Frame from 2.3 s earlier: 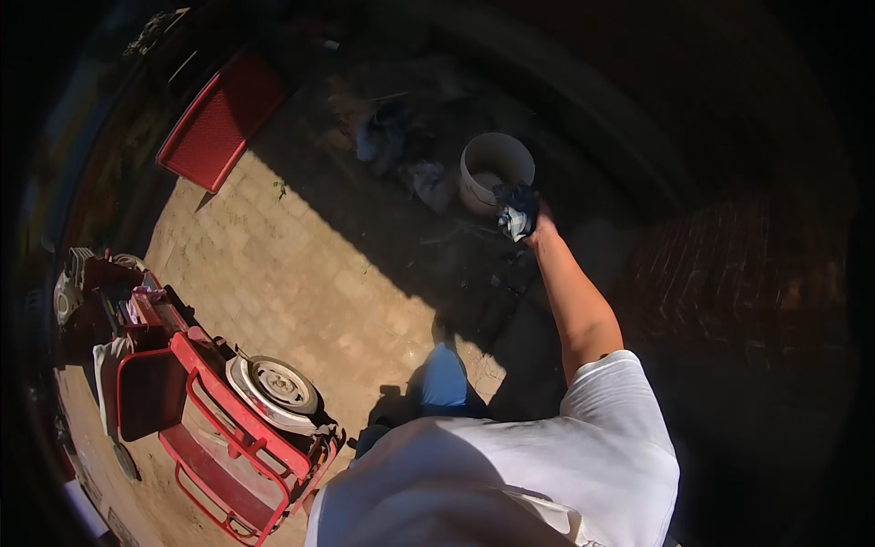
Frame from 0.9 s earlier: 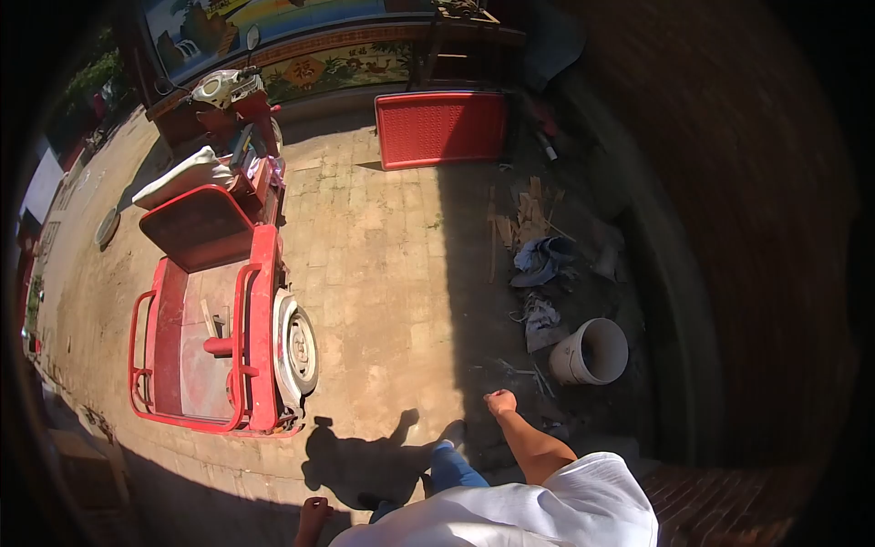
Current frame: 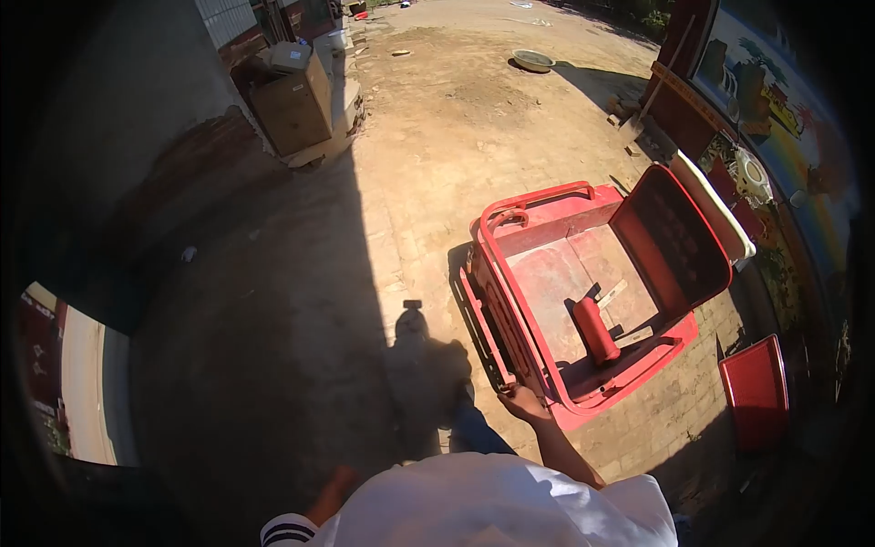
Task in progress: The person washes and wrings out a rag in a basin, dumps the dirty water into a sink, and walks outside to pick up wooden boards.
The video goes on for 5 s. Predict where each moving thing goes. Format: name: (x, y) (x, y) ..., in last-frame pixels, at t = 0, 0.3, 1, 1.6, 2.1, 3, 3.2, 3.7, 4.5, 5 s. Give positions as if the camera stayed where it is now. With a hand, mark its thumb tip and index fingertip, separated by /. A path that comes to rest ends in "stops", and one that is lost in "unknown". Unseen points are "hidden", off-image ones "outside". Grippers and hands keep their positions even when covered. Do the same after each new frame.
left hand: (349, 462)/(350, 466) (329, 424)/(332, 428) (307, 228)/(308, 233) (335, 174)/(335, 177) (326, 154)/(327, 154) (332, 114)/(333, 115) (346, 98)/(347, 100) (428, 66)/(428, 70) (556, 35)/(556, 36) (544, 43)/(543, 45)
right hand: (500, 395)/(505, 390) (482, 284)/(485, 283) (451, 184)/(455, 183) (457, 119)/(461, 120) (421, 85)/(422, 87) (431, 83)/(431, 86) (447, 97)/(445, 98) (516, 77)/(517, 81) (575, 79)/(574, 80) (614, 51)/(613, 51)

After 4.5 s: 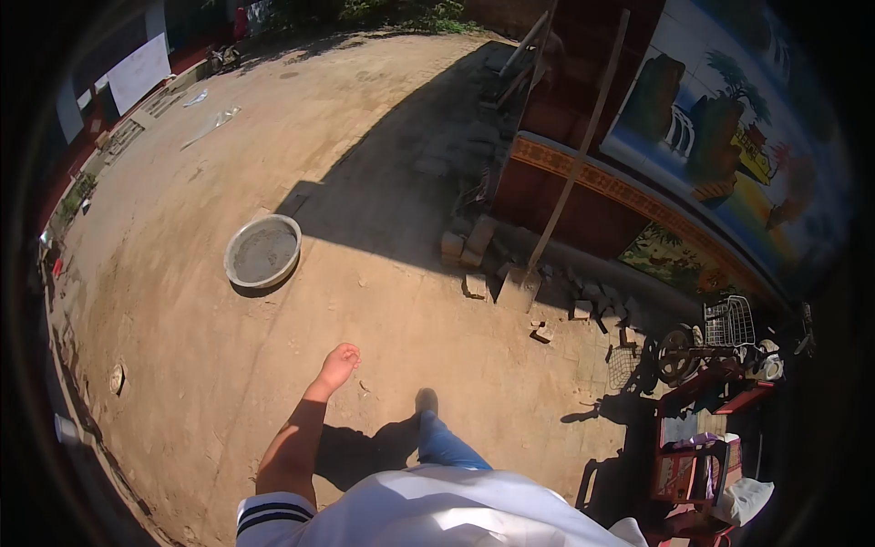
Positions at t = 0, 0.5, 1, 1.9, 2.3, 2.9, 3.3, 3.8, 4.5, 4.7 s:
left hand: (353, 362)/(355, 361) (309, 344)/(313, 350) (398, 55)/(408, 61) outside (459, 27)/(460, 30) (437, 51)/(437, 51) (479, 44)/(480, 46) (499, 50)/(498, 50) (527, 66)/(522, 68) (524, 65)/(520, 68)
right hand: (543, 496)/(540, 497) (470, 200)/(469, 203) (476, 200)/(474, 203) (461, 108)/(460, 111) (468, 101)/(467, 104) (482, 78)/(482, 79) (471, 76)/(470, 77) (504, 62)/(504, 64) (472, 51)/(469, 52) (476, 52)/(473, 54)

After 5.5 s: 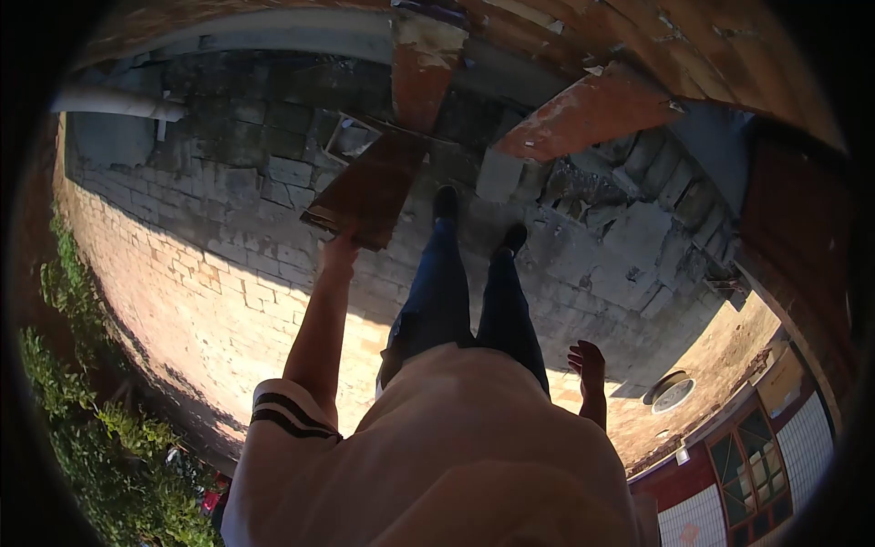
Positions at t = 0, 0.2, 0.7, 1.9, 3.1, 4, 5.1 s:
wooden board with one red and one bare yellow face: (370, 189) (370, 189) (338, 214) (362, 191) (631, 229) (597, 202) (609, 193)
left hand: (354, 229)/(355, 232) (357, 227)/(355, 232) (316, 264)/(315, 261) (343, 254)/(345, 249) (476, 297)/(479, 293) (491, 342)/(529, 316) (519, 446)/(583, 381)
right hand: (584, 346)/(579, 341) (584, 343)/(579, 339) (581, 334)/(577, 327) (569, 341)/(566, 336) (689, 377)/(684, 369) (682, 401)/(680, 388) (698, 399)/(701, 372)

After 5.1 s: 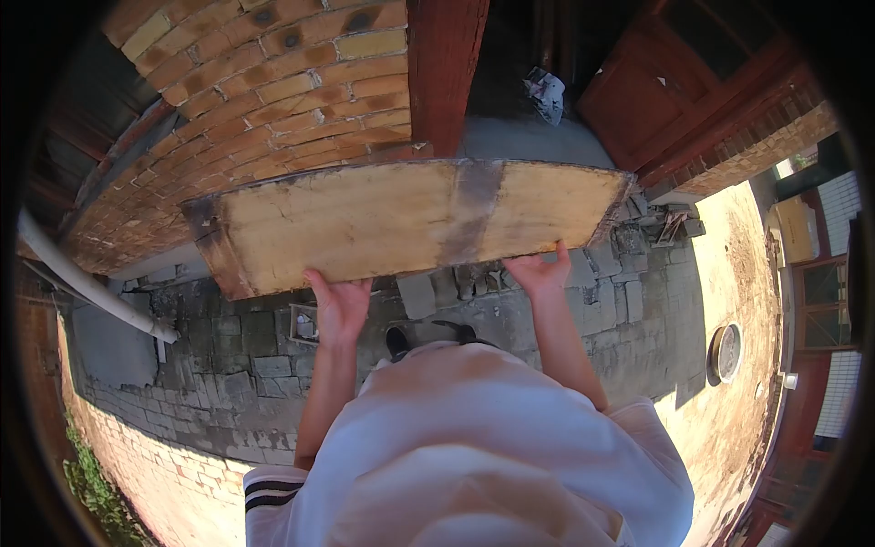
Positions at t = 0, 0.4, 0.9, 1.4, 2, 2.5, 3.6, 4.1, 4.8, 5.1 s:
wooden board with one red and one bare yellow face: (417, 219) (489, 216) (530, 252) (410, 216) (444, 204) (379, 219) (222, 345) (244, 347) (270, 315) (273, 318)
red-orange painted wooden board: (403, 153) (403, 153) (403, 153) (403, 153) hidden hidden (382, 207) (359, 237) (373, 263) (366, 261)
left hand: (304, 272)/(333, 240) (371, 256)/(407, 256) (405, 270)/(410, 270) (374, 260)/(375, 253) (356, 263)/(360, 250) (342, 272)/(349, 257) (243, 373)/(246, 373) (262, 372)/(268, 376) (283, 342)/(284, 349) (285, 347)/(287, 352)
right hand: (563, 239)/(531, 223) (599, 237)/(576, 211) (599, 232)/(584, 218) (525, 266)/(512, 264) (537, 244)/(529, 242) (529, 246)/(518, 242) (395, 160)/(389, 148) (398, 219)/(395, 210) (436, 312)/(429, 303) (428, 295)/(422, 285)

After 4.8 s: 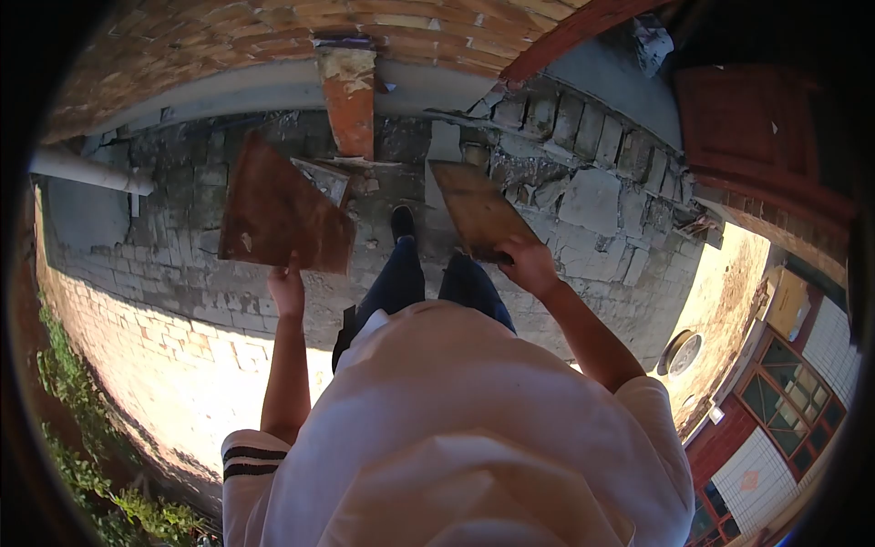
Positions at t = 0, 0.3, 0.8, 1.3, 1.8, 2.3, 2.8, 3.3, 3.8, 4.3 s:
wooden board with one red and one bare yellow face: (280, 209) (282, 212) (279, 223) (262, 222) (263, 188) (375, 189) (444, 228) (497, 244) (544, 263) (539, 279)
red-orange painted wooden board: (479, 209) (468, 203) (446, 177) (515, 187) (544, 199) (634, 313) (640, 357) (605, 401) (561, 436) (567, 419)
left hand: (295, 253)/(293, 257) (295, 255)/(295, 257) (292, 265)/(290, 269) (270, 262)/(276, 265) (220, 217)/(226, 209) (269, 230)/(281, 218) (343, 256)/(360, 239) (386, 277)/(404, 260) (424, 299)/(445, 283) (424, 313)/(445, 300)
right hand: (506, 263)/(501, 250) (506, 243)/(503, 229) (498, 189)/(508, 182) (629, 193)/(632, 195) (663, 316)/(645, 306) (646, 407)/(635, 391) (613, 440)/(603, 426) (614, 430)/(604, 422) (582, 425)/(578, 426) (585, 417)/(580, 416)

